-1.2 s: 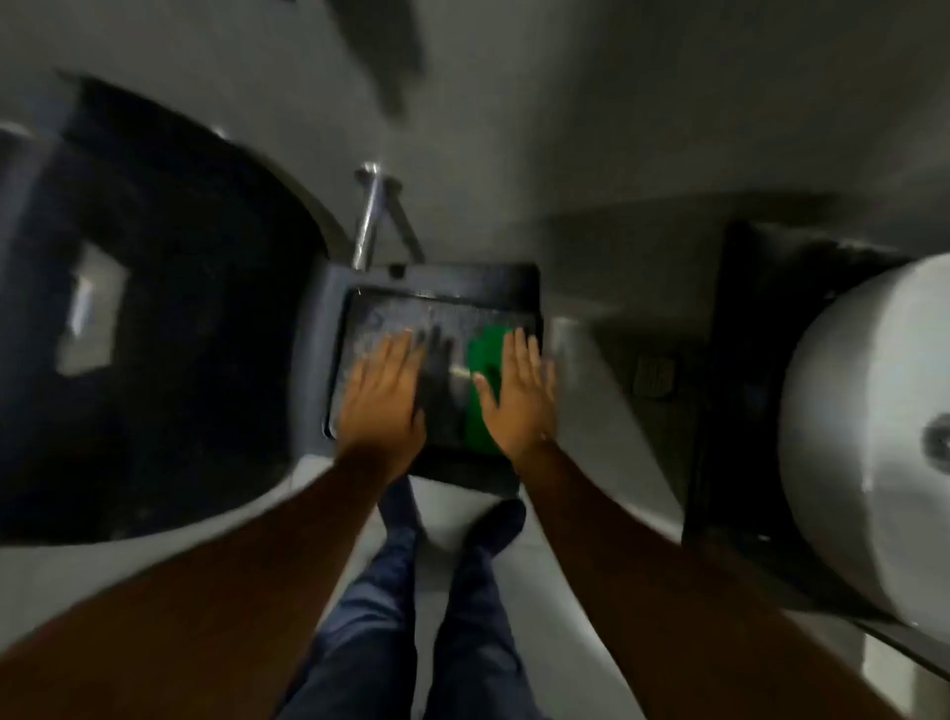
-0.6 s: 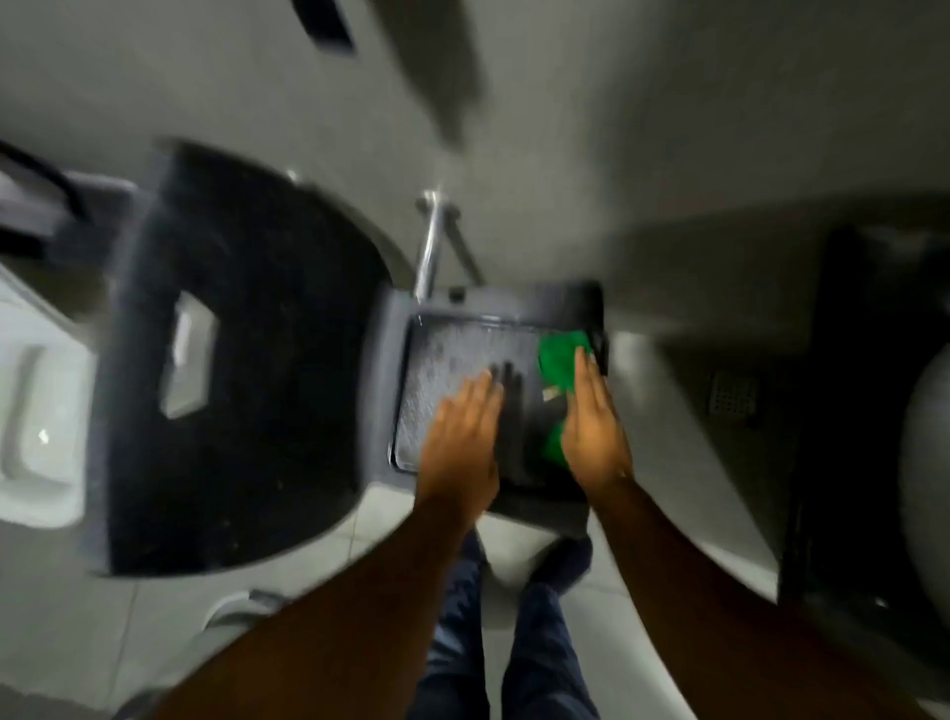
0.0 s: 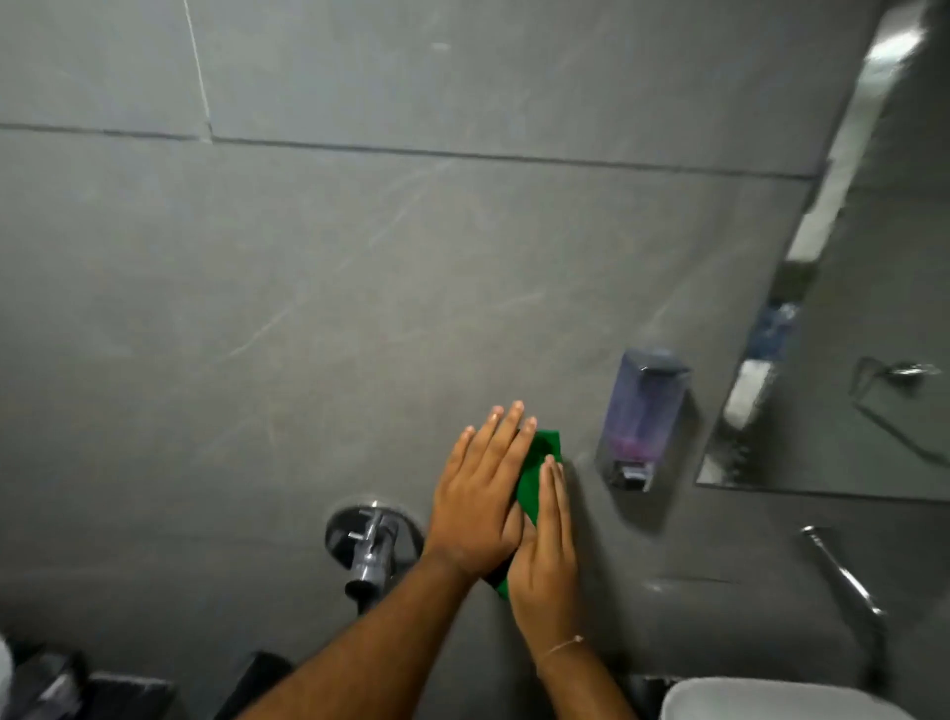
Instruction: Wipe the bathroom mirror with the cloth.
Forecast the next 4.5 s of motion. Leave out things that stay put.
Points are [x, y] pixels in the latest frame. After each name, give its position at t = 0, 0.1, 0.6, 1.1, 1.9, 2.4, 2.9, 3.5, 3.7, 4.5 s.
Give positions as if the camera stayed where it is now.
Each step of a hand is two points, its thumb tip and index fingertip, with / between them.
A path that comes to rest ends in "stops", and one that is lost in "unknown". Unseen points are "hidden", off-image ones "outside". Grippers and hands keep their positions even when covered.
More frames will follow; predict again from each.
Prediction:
green cloth: [534, 482] [552, 454] [802, 341] [774, 379] [869, 170] outside outside outside outside outside
left hand: [518, 497]/[522, 414] [535, 456]/[540, 374] [716, 256]/[730, 160] [770, 223]/[779, 141] [763, 225]/[785, 143] [786, 230]/[799, 146] [787, 234]/[803, 150] [781, 236]/[796, 152] [782, 236]/[796, 151] [705, 203]/[713, 105]
right hand: [529, 513]/[543, 468] [553, 473]/[568, 431] [795, 351]/[849, 307] [723, 410]/[791, 388] [850, 164]/[909, 104] outside outside outside outside outside

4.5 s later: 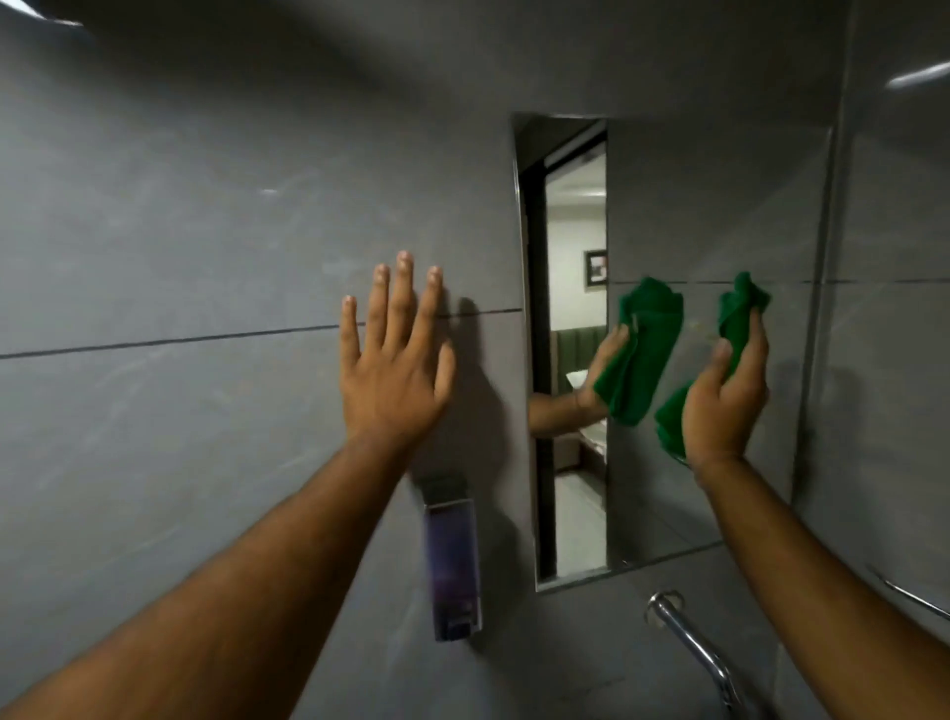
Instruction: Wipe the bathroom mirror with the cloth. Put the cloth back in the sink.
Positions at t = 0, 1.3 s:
green cloth: [718, 362] outside
left hand: [436, 341]/[413, 264] outside
right hand: [719, 339]/[742, 307] outside

